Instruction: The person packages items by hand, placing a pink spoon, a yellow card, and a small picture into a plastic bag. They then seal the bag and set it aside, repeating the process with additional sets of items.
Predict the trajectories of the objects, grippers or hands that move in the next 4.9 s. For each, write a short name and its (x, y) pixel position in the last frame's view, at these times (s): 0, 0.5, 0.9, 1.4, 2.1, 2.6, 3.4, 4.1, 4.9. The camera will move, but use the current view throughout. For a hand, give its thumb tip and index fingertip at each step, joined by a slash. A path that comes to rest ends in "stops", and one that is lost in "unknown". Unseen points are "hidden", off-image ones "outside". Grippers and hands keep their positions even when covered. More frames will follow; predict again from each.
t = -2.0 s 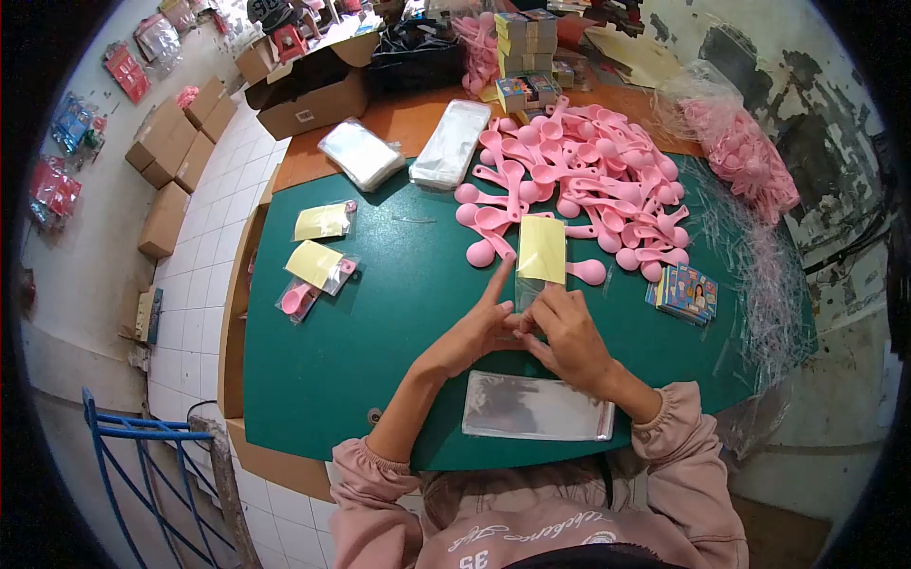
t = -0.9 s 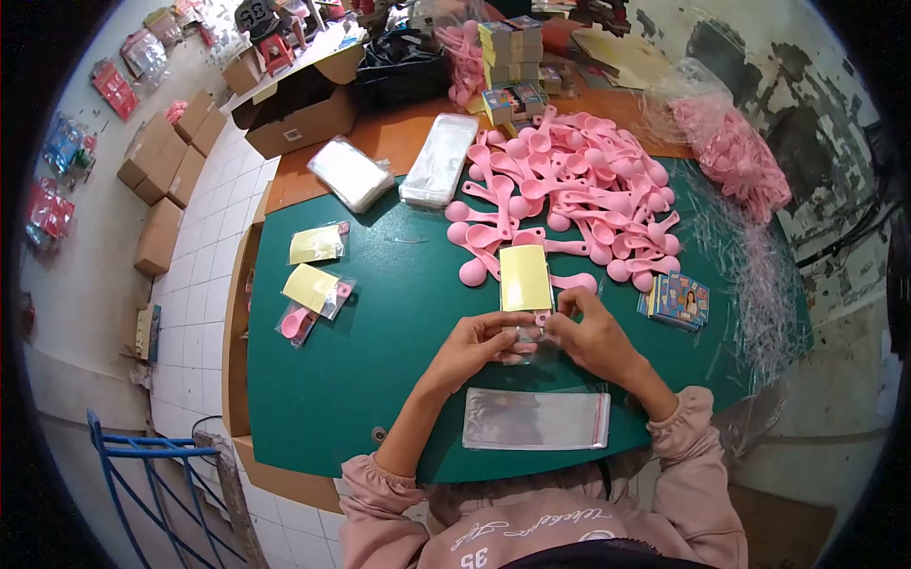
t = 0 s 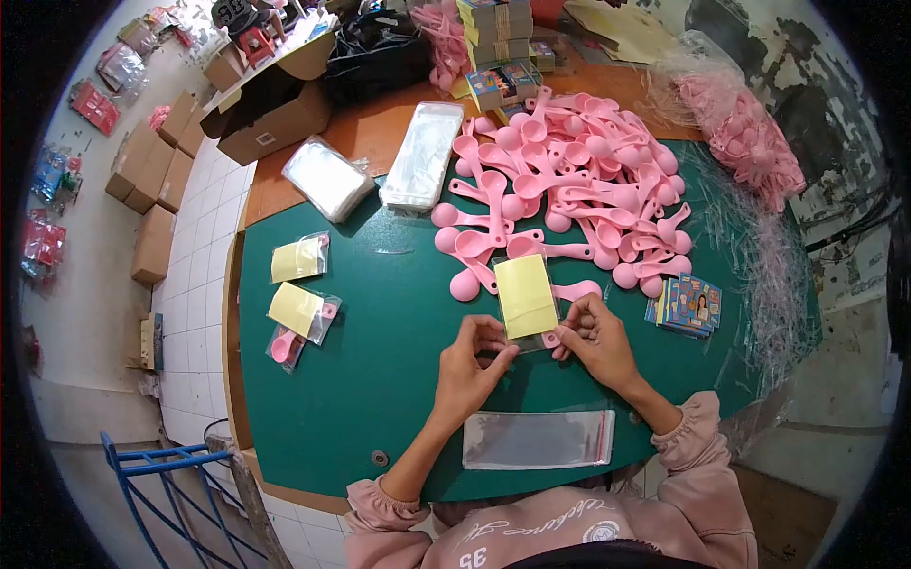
clear packet with pink spoon and yellow card: (527, 302) (521, 306) (320, 306) stops
pink plastic spoon: (569, 292) (569, 292) (545, 291) (636, 361) (607, 379) (569, 397) (497, 391) (517, 404) (522, 408)
clear plastic bag: hidden hidden hidden (562, 438) (517, 434) (542, 420) (531, 364) (539, 396) (533, 402)
picture card with yellow back: hidden hidden hidden hidden hidden hidden (701, 303) (604, 376) (554, 376)
left hand: (515, 347)/(505, 339) (508, 352)/(501, 312) (335, 353)/(315, 330) (564, 418)/(563, 406) (547, 407)/(541, 377) (549, 405)/(561, 389) (516, 343)/(540, 342) (553, 367)/(560, 373) (555, 379)/(546, 311)
right hand: (558, 329)/(565, 325) (562, 332)/(558, 299) (554, 306)/(544, 282) (659, 348)/(661, 324) (639, 376)/(662, 356) (582, 385)/(609, 352) (718, 296)/(735, 284) (639, 364)/(641, 347) (559, 381)/(563, 359)

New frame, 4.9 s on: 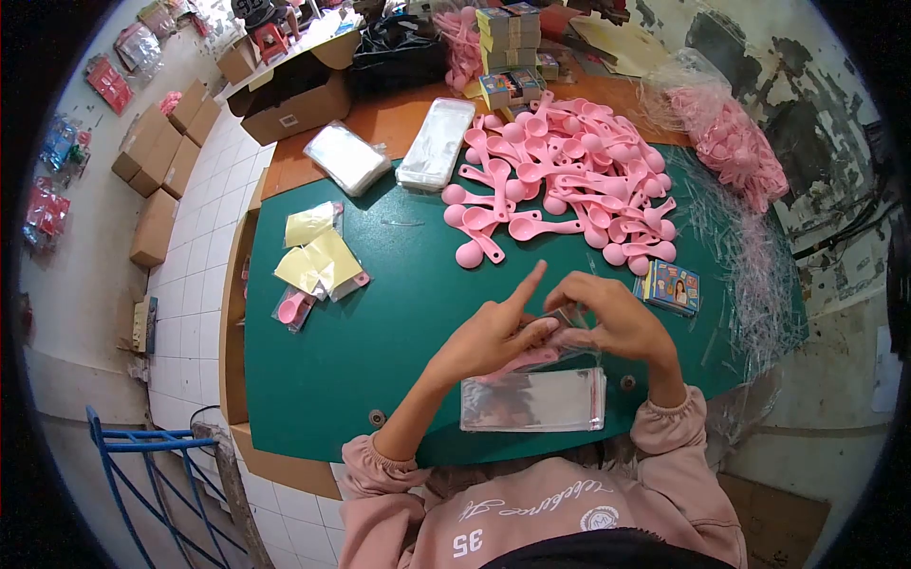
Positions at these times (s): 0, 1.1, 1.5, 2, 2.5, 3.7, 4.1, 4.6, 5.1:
pink plastic spoon: (521, 361) (516, 340) (515, 344) (510, 348) (517, 352) (517, 371) (513, 377) (385, 315) (385, 315)
clear plastic bag: (532, 350) (494, 335) (493, 335) (494, 344) (497, 338) (496, 344) (491, 347) (357, 300) (357, 300)
picture card with yellow back: (552, 324) (489, 306) (489, 311) (488, 312) (492, 318) (494, 331) (488, 336) (352, 293) (352, 293)
left hand: (553, 327)/(544, 269) (488, 380)/(462, 334) (484, 387)/(467, 346) (479, 377)/(484, 343) (491, 378)/(510, 368) (485, 373)/(469, 369) (480, 380)/(480, 353) (379, 380)/(361, 358) (381, 370)/(364, 353)
right hand: (557, 328)/(560, 307) (523, 402)/(516, 380) (504, 406)/(505, 391) (548, 427)/(555, 411) (601, 346)/(610, 290) (530, 360)/(534, 352) (528, 371)/(520, 346) (595, 356)/(594, 342) (614, 339)/(606, 348)

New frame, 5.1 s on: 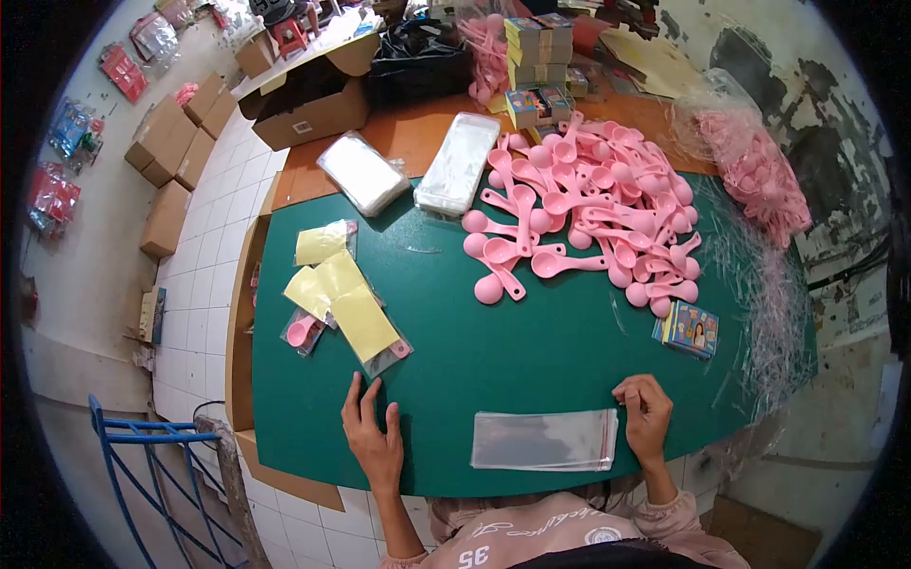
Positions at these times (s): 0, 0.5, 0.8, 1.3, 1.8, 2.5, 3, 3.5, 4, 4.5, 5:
pink plastic spoon: hidden hidden hidden hidden hidden hidden hidden hidden (556, 338) (560, 361) (571, 347)
clear plastic bag: hidden hidden hidden hidden hidden hidden hidden hidden (566, 442) (563, 443) (526, 472)
pink plastic spoon: hidden hidden hidden hidden hidden hidden hidden (569, 334) (569, 334) (538, 373) (537, 374)
left hand: (393, 403)/(376, 385) (385, 403)/(373, 387) (385, 404)/(373, 387) (391, 405)/(374, 386) (384, 405)/(372, 389) (383, 407)/(370, 389) (384, 407)/(371, 388) (404, 414)/(396, 399) (567, 426)/(568, 411) (552, 432)/(558, 420) (529, 457)/(528, 451)
right hand: (629, 386)/(621, 393) (626, 389)/(619, 399) (625, 393)/(619, 403) (626, 392)/(621, 400) (609, 381)/(612, 381) (507, 208)/(509, 177) (500, 313)/(480, 278) (601, 346)/(594, 320) (573, 345)/(585, 330) (571, 357)/(564, 340) (597, 353)/(588, 337)

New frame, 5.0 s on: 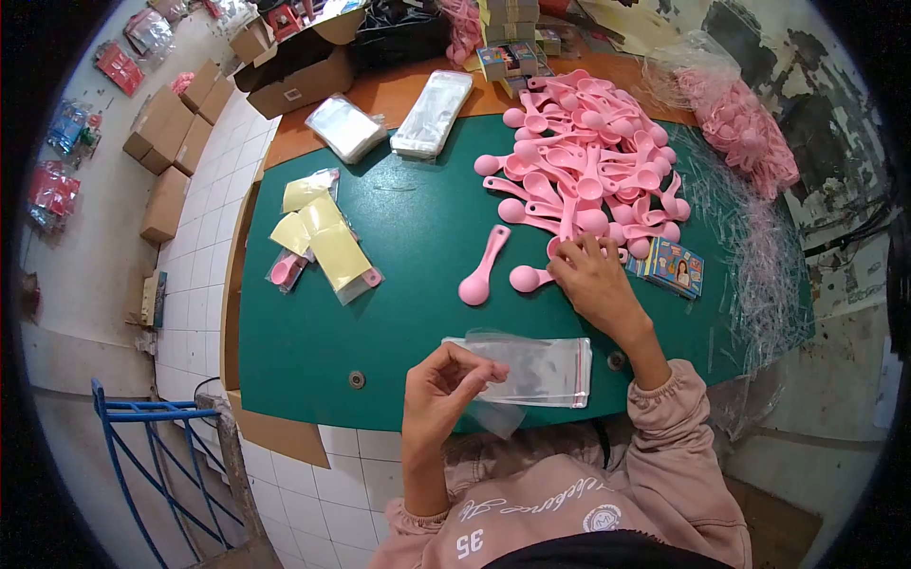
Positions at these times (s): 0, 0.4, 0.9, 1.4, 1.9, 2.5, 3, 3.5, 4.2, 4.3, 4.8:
pink plastic spoon: (541, 276) (554, 290) (569, 328) (557, 327) (528, 351) (498, 347) (516, 359) (523, 386) (540, 360) (542, 356) (552, 339)
clear plastic bag: (484, 387) (496, 367) (496, 372) (526, 356) (538, 331) (522, 323) (534, 342) (541, 371) (552, 304) (533, 322) (534, 320)
picture card with yellow back: hidden hidden hidden hidden hidden (680, 264) (574, 327) (562, 360) (542, 294) (529, 298) (531, 297)
left hand: (486, 369)/(485, 363) (499, 355)/(494, 346) (508, 355)/(505, 336) (534, 352)/(536, 328) (531, 332)/(540, 327) (507, 308)/(523, 309) (522, 328)/(528, 326) (527, 362)/(525, 316) (503, 365)/(493, 332) (500, 370)/(492, 333) (509, 391)/(494, 347)
right hand: (567, 280)/(555, 262) (574, 299)/(567, 286) (584, 329)/(577, 316) (573, 320)/(561, 305) (575, 312)/(567, 313) (704, 260)/(715, 259) (608, 309)/(612, 295) (555, 371)/(567, 352) (571, 344)/(577, 313) (549, 388)/(541, 346) (535, 404)/(537, 389)

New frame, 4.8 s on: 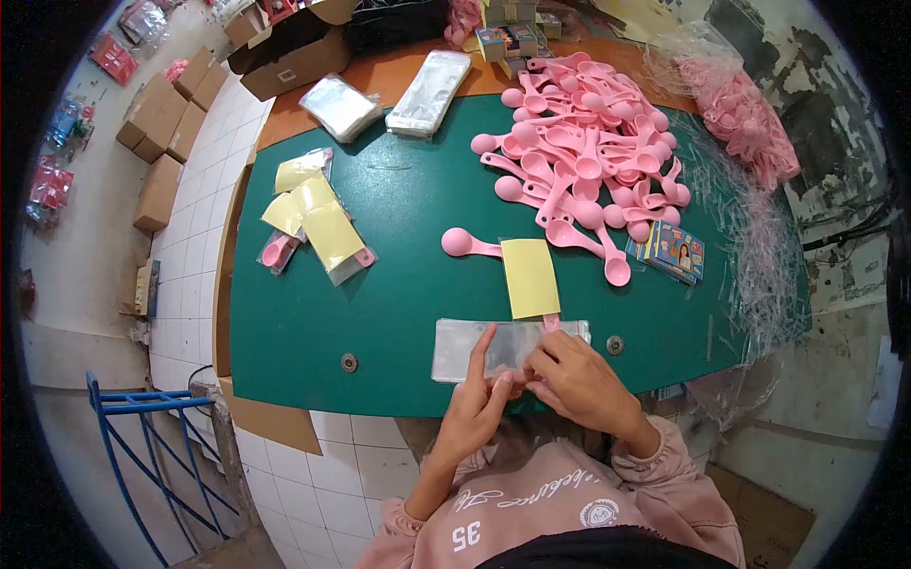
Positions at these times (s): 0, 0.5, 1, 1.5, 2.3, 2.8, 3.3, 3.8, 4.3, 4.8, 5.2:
pink plastic spoon: (551, 321) (542, 310) (554, 317) (551, 321) (436, 279) (378, 239) stops
clear plastic bag: (532, 302) (528, 295) (535, 300) (531, 291) (408, 247) (364, 235) stops
picture card with yellow back: (530, 277) (528, 264) (535, 273) (530, 278) (403, 237) (358, 205) stops
pink plastic spoon: (477, 246) (477, 246) (477, 246) (477, 246) (477, 246) (546, 237) (628, 284) (612, 319) (630, 325) (613, 298) (597, 306)
clear plastic bag: hidden hidden hidden hidden hidden (550, 348) (541, 347) (532, 341) (526, 326) (528, 339) (535, 331)
left hand: (507, 375)/(490, 329) (502, 334)/(508, 314) (518, 342)/(529, 333) (516, 347)/(512, 333) (399, 289)/(387, 257) (549, 330)/(549, 308) (544, 317)/(545, 304) (542, 315)/(537, 304) (533, 347)/(530, 339) (547, 319)/(540, 294) (549, 318)/(550, 289)
right hand: (533, 389)/(535, 373) (610, 380)/(604, 360) (556, 346)/(560, 312) (561, 339)/(568, 326) (570, 293)/(571, 278) (542, 261)/(533, 247) (660, 271)/(636, 266) (636, 307)/(628, 304) (667, 326)/(659, 314) (656, 284)/(648, 276) (626, 283)/(625, 274)

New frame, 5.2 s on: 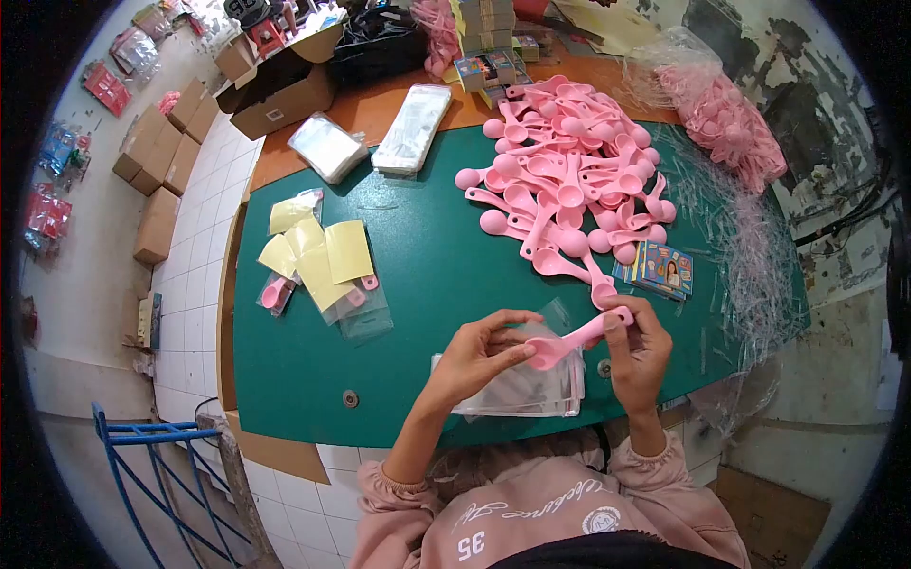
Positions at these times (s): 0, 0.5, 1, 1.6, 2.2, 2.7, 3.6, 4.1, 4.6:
pink plastic spoon: (578, 339) (508, 365) (498, 350) (520, 359) (540, 346) (504, 305) (505, 322) (512, 332) (524, 330)
clear plastic bag: (522, 363) (526, 346) (531, 325) (531, 352) (546, 335) (490, 297) (489, 305) (496, 317) (505, 323)
picture card with yellow back: hidden hidden (681, 266) (571, 337) (540, 329) (485, 269) (484, 285) (491, 292) (501, 294)
left hand: (535, 350)/(535, 321) (537, 317)/(551, 333) (523, 300)/(542, 303) (547, 319)/(551, 310) (497, 353)/(501, 306) (484, 381)/(473, 345) (480, 352)/(473, 318) (486, 355)/(500, 345) (475, 366)/(483, 346)
right hand: (607, 313)/(606, 303) (609, 332)/(585, 312) (702, 260)/(711, 255) (582, 323)/(591, 305) (573, 339)/(571, 320) (531, 390)/(523, 366) (497, 388)/(496, 374) (731, 245)/(732, 234) (536, 351)/(539, 333)

